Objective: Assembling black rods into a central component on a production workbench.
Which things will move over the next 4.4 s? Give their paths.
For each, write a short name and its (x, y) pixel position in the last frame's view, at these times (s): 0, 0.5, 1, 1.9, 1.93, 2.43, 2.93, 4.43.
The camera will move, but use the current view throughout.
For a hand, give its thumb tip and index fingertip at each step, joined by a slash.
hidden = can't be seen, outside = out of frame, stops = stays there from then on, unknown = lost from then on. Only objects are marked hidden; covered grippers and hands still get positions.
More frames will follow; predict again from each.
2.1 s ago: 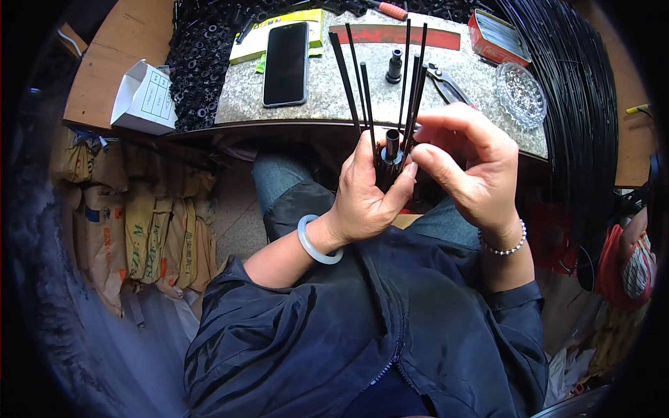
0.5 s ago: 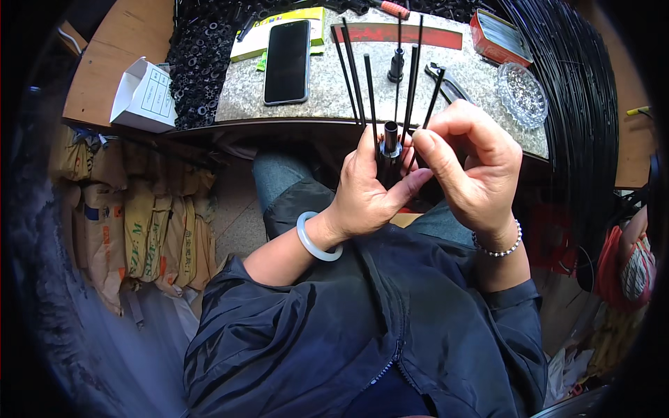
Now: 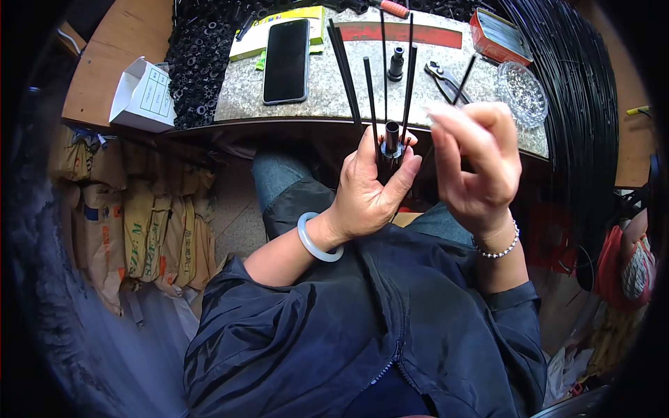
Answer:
black umbrella rib and hub assembly: (391, 149) (394, 154) (389, 149) (379, 150) (375, 151) (366, 139) (377, 117) (381, 125)
left hand: (416, 163)/(404, 138) (418, 163)/(409, 141) (413, 159)/(402, 140) (399, 157)/(386, 137) (396, 156)/(383, 139) (394, 141)/(387, 127) (396, 134)/(395, 119) (401, 138)/(400, 115)
right hand: (437, 127)/(443, 106) (422, 121)/(425, 123) (424, 142)/(422, 131) (418, 173)/(420, 150) (418, 175)/(419, 152) (523, 77)/(527, 76) (506, 40)/(508, 37) (470, 163)/(481, 156)

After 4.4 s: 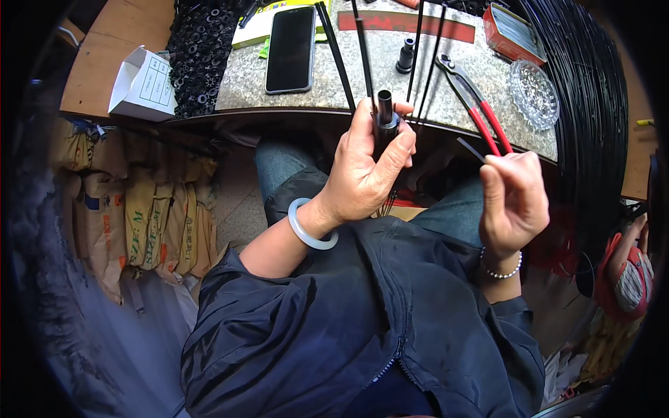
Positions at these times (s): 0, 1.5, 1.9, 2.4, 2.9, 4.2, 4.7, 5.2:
black umbrella rib and hub assembly: (387, 120) (398, 150) (401, 157) (400, 157) (402, 158) (410, 174) (401, 181) (427, 178)
thin silver wire: (476, 153) (430, 158) (436, 160) (436, 161) (437, 159) (421, 144) (425, 156) (432, 151)
left hand: (408, 135)/(407, 111) (425, 160)/(418, 137) (428, 169)/(422, 145) (430, 170)/(423, 143) (433, 174)/(430, 144) (431, 193)/(429, 157) (422, 198)/(418, 166) (430, 200)/(421, 162)
right hand: (479, 165)/(491, 159) (453, 204)/(459, 162) (453, 199)/(460, 164) (451, 188)/(464, 168) (450, 188)/(464, 166) (440, 163)/(445, 149) (440, 167)/(449, 150) (445, 171)/(442, 149)

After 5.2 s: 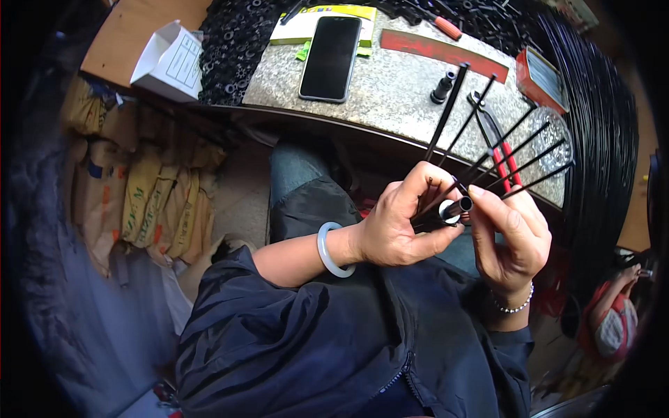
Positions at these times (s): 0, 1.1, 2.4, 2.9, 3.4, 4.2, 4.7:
black umbrella rib and hub assembly: (450, 210) (449, 206) (447, 202) (447, 203) (445, 199) (430, 188) (431, 190)
thin silver wire: (463, 188) (453, 185) hidden hidden hidden (462, 181) (428, 174)
left hand: (448, 230)/(447, 195) (454, 223)/(460, 181) (451, 221)/(454, 181) (451, 224)/(451, 183) (453, 219)/(450, 187) (443, 202)/(439, 189) (449, 211)/(444, 182)
right hand: (470, 207)/(474, 190) (462, 199)/(468, 182) (456, 198)/(460, 180) (459, 197)/(462, 180) (457, 194)/(458, 178) (472, 202)/(487, 181) (466, 192)/(476, 195)

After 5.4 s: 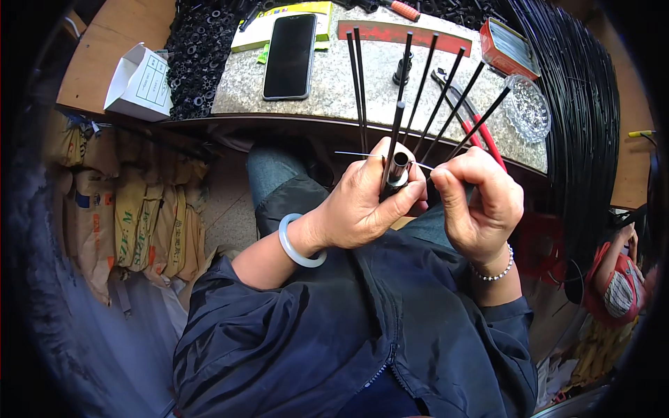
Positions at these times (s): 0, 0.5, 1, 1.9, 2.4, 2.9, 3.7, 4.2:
black umbrella rib and hub assembly: (396, 175) (398, 169) (394, 165) (394, 167) (402, 169) (402, 172) (401, 163) (409, 156)
thin silver wire: (395, 158) (411, 156) (418, 156) (421, 158) (415, 155) (419, 162) (416, 151) (428, 143)
left hand: (419, 190)/(415, 173) (417, 188)/(412, 151) (414, 184)/(411, 125) (415, 183)/(402, 149) (423, 187)/(413, 161) (423, 204)/(412, 131) (420, 184)/(416, 125) (420, 189)/(405, 115)
right hand: (434, 171)/(441, 171) (422, 175)/(428, 158) (415, 171)/(420, 164) (443, 175)/(449, 175) (431, 173)/(439, 174) (428, 178)/(435, 163) (448, 169)/(448, 164) (434, 169)/(450, 127)

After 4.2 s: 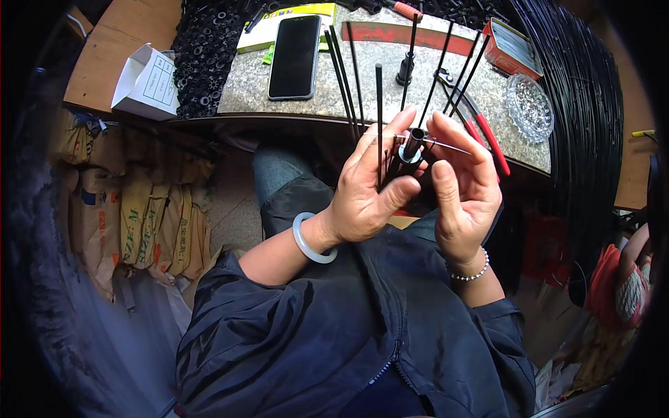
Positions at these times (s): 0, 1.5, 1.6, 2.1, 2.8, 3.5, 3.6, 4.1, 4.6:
black umbrella rib and hub assembly: (410, 154) (402, 155) (402, 155) (407, 151) (408, 151) (406, 156) (407, 157) (405, 159) (396, 158)
thin silver wire: (429, 141) (425, 146) (426, 146) (429, 147) (428, 146) (427, 146) (428, 146) (422, 145) (418, 150)
left hand: (421, 186)/(406, 113) (400, 178)/(377, 131) (398, 174)/(378, 132) (379, 154)/(383, 131) (380, 156)/(378, 130) (376, 160)/(375, 152) (377, 161)/(376, 153) (379, 167)/(374, 153) (368, 156)/(365, 139)
right hand: (435, 167)/(450, 125) (419, 145)/(392, 122) (418, 144)/(391, 122) (419, 137)/(389, 124) (421, 138)/(386, 125) (418, 138)/(385, 138) (417, 140)/(384, 140) (417, 144)/(384, 143) (413, 163)/(372, 132)

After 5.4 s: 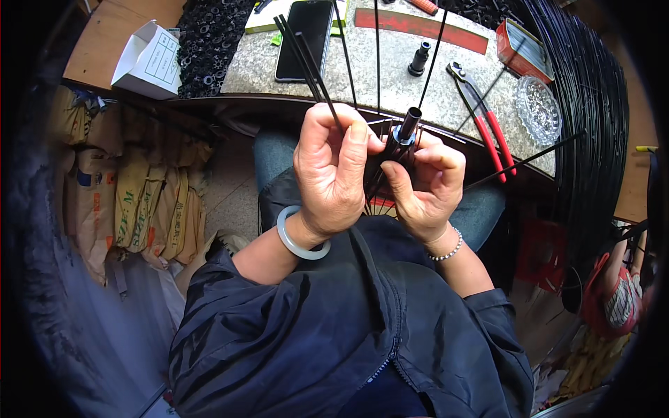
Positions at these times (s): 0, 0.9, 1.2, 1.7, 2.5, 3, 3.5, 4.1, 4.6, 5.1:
black umbrella rib and hub assembly: (403, 136) (407, 137) (408, 141) (411, 144) (407, 144) (417, 139) (423, 145) (427, 150) (423, 149) (427, 154)
thin silver wire: (395, 120) (403, 121) (404, 126) (406, 129) (408, 129) (407, 122) (408, 134) (414, 139) (415, 136) (418, 145)
left hand: (362, 128)/(358, 121) (383, 126)/(372, 126) (383, 131)/(370, 129) (383, 136)/(370, 133) unknown
right hand: (380, 172)/(418, 152) (413, 158)/(425, 136) (421, 151)/(418, 144) (422, 151)/(418, 145) (435, 149)/(425, 141) (388, 159)/(408, 118) (391, 155)/(405, 135) (397, 157)/(404, 138) (387, 162)/(395, 126) (398, 166)/(425, 111)

